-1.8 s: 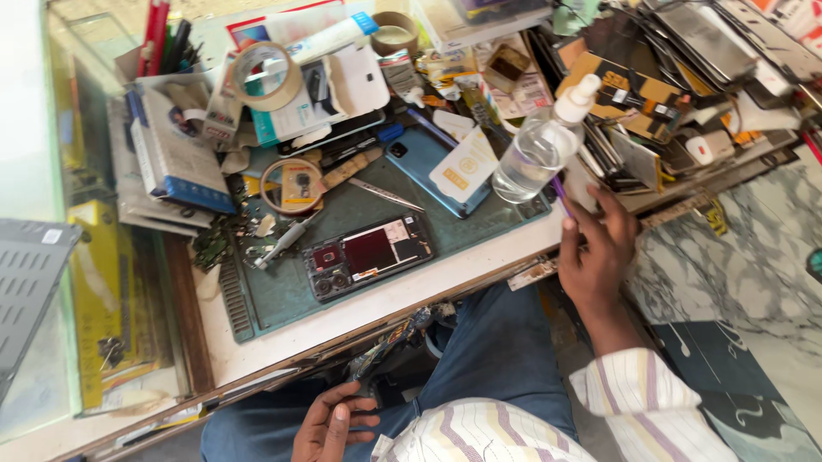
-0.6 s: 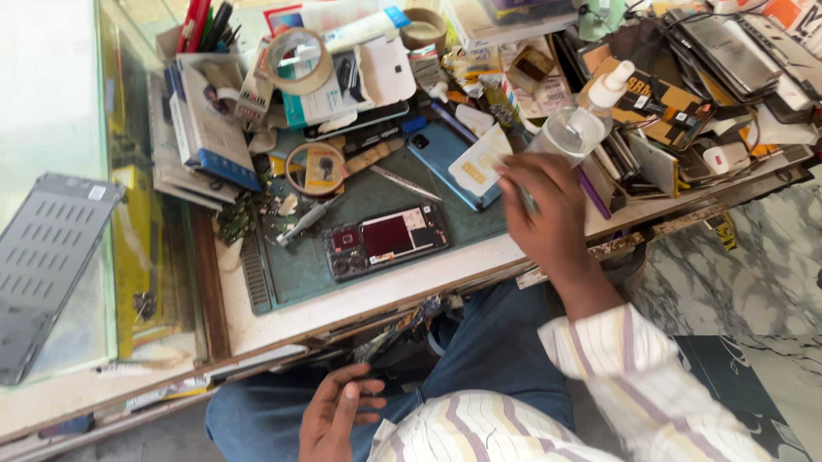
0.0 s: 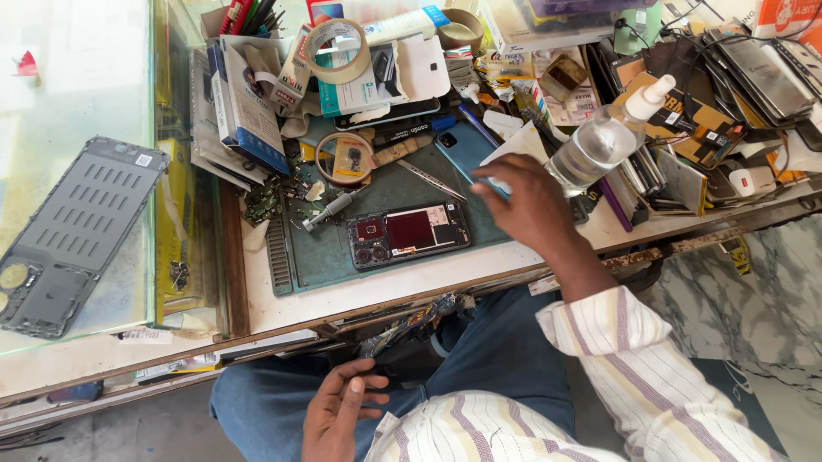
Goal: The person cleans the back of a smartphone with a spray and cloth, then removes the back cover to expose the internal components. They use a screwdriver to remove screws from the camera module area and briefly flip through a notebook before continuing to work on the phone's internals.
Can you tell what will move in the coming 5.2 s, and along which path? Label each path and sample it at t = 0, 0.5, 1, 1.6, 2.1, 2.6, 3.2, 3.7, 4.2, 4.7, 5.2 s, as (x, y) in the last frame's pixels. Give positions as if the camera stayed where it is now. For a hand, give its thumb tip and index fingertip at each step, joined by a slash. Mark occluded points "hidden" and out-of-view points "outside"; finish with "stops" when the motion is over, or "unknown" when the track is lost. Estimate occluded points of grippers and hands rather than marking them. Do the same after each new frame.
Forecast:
metal tweezers: (432, 180) (450, 172) (483, 152) (353, 223) (533, 163) (534, 155) stops
grey precision screwdriver: (333, 208) (333, 208) (333, 208) (333, 208) (333, 208) (333, 208) (333, 208) (333, 208) (332, 207) (351, 177) (437, 179)
right hand: (477, 189)/(481, 177) (479, 182)/(487, 183) (512, 165)/(519, 163) (388, 228)/(392, 222) (541, 182)/(552, 186) (528, 191)/(537, 187) (506, 184)/(524, 170) (516, 175)/(520, 161) (372, 205)/(357, 195) (362, 185)/(351, 173) (449, 189)/(436, 174)

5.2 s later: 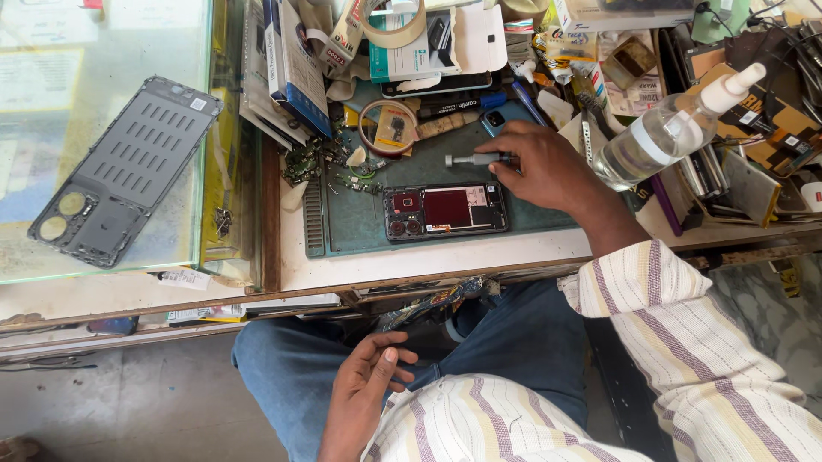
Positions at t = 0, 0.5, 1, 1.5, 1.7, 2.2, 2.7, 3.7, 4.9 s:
grey precision screwdriver: (480, 159) (481, 143) (559, 161) (556, 175) (553, 176) (540, 160) (521, 161) (512, 151) (515, 151)
left hand: (392, 348)/(404, 340) (390, 350)/(400, 340) (383, 293)/(373, 276) (408, 243)/(379, 218) (404, 244)/(377, 223) (407, 242)/(382, 222) stops
right hand: (492, 170)/(481, 153) (493, 162)/(496, 141) (542, 183)/(565, 138) (531, 191)/(589, 136) (527, 193)/(581, 141) (522, 171)/(563, 129) (504, 174)/(534, 125) (504, 152)/(507, 112) (527, 162)/(519, 117)

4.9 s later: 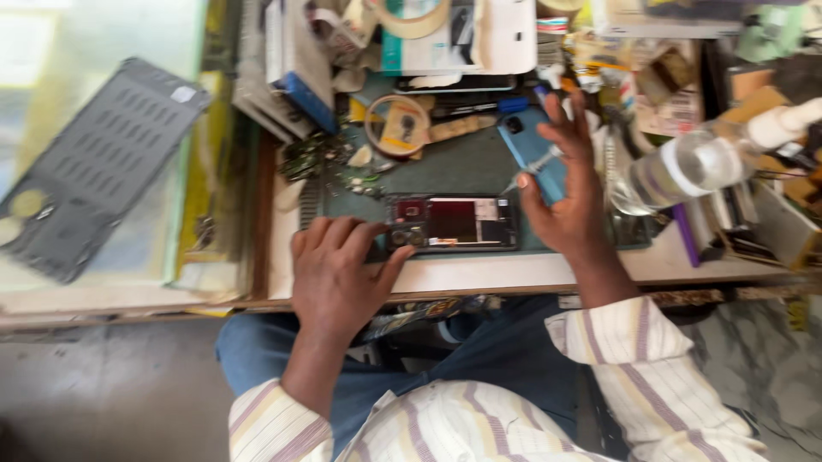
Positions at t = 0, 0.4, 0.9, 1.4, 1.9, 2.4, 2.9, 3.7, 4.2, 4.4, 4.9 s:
grey precision screwdriver: (533, 167) (533, 172) (535, 170) (534, 169) (539, 169) (547, 143) (538, 112) (550, 168) (548, 171) (545, 173) (544, 176)
left hand: (410, 250)/(381, 229) (408, 250)/(382, 231) (408, 250)/(382, 231) (409, 250)/(383, 231) (409, 248)/(384, 231) (404, 244)/(383, 232) (404, 246)/(383, 230) (413, 260)/(401, 190) stops
right hand: (544, 179)/(542, 131) (534, 178)/(540, 133) (534, 174)/(541, 133) (517, 182)/(551, 127) (529, 177)/(562, 121) (539, 143)/(550, 124) (524, 112)/(533, 107) (529, 174)/(567, 122) (524, 178)/(556, 132) (522, 180)/(555, 134) (527, 186)/(539, 149)

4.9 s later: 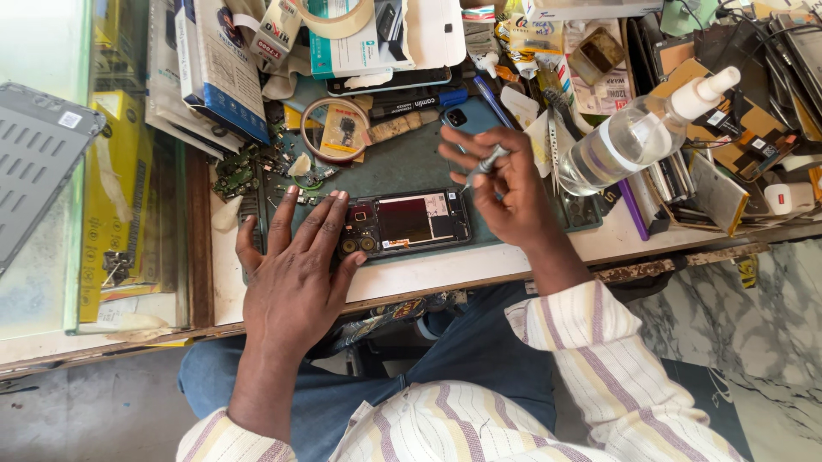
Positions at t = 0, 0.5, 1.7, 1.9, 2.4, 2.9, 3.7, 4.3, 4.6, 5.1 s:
left hand: (360, 251)/(338, 195) (410, 243)/(396, 183) (419, 250)/(402, 190) (420, 250)/(402, 189) (420, 249)/(402, 193) (419, 251)/(401, 194) (379, 178)/(363, 161) outside outside outside
right hand: (469, 177)/(475, 139) (476, 170)/(480, 120) (491, 173)/(480, 128) (487, 171)/(481, 131) (483, 170)/(482, 127) (492, 171)/(486, 126) (462, 166)/(483, 119) (462, 168)/(477, 122) (475, 177)/(477, 148) (460, 188)/(462, 160)

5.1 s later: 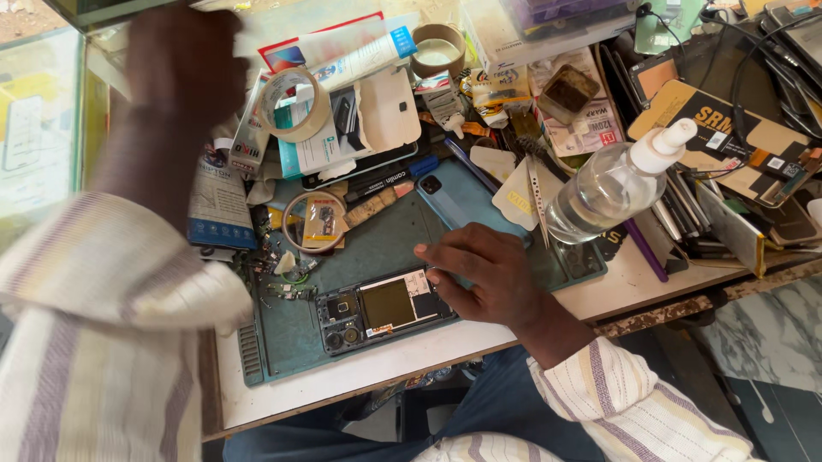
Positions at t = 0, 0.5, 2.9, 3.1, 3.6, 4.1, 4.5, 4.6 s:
left hand: (252, 57)/(239, 27) (459, 148)/(453, 152) outside (174, 442)/(158, 450) (339, 351)/(334, 337) (333, 338)/(321, 320) stops
right hand: (430, 271)/(420, 249) (429, 269)/(421, 244) (438, 234)/(440, 211) (445, 232)/(440, 201) (460, 242)/(431, 203) (457, 241)/(433, 208) (446, 241)/(451, 182) (449, 239)/(455, 179)

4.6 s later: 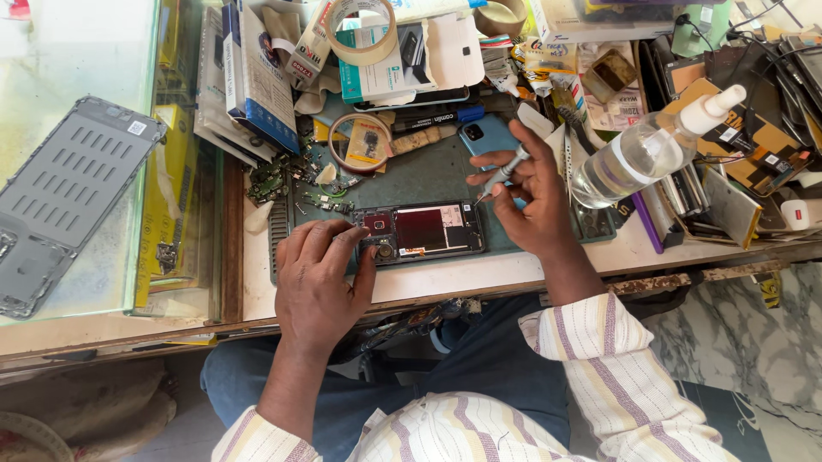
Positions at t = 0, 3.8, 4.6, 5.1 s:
grey precision screwdriver: (501, 175) hidden (260, 361) (267, 383)
small notebook with purple cover: hidden outside (173, 429) (195, 443)
left hand: (368, 250)/(360, 230) outside (216, 452)/(171, 433) outside/(213, 421)
right hand: (492, 183)/(516, 124) (436, 287)/(437, 279) (262, 421)/(254, 351) outside/(227, 370)

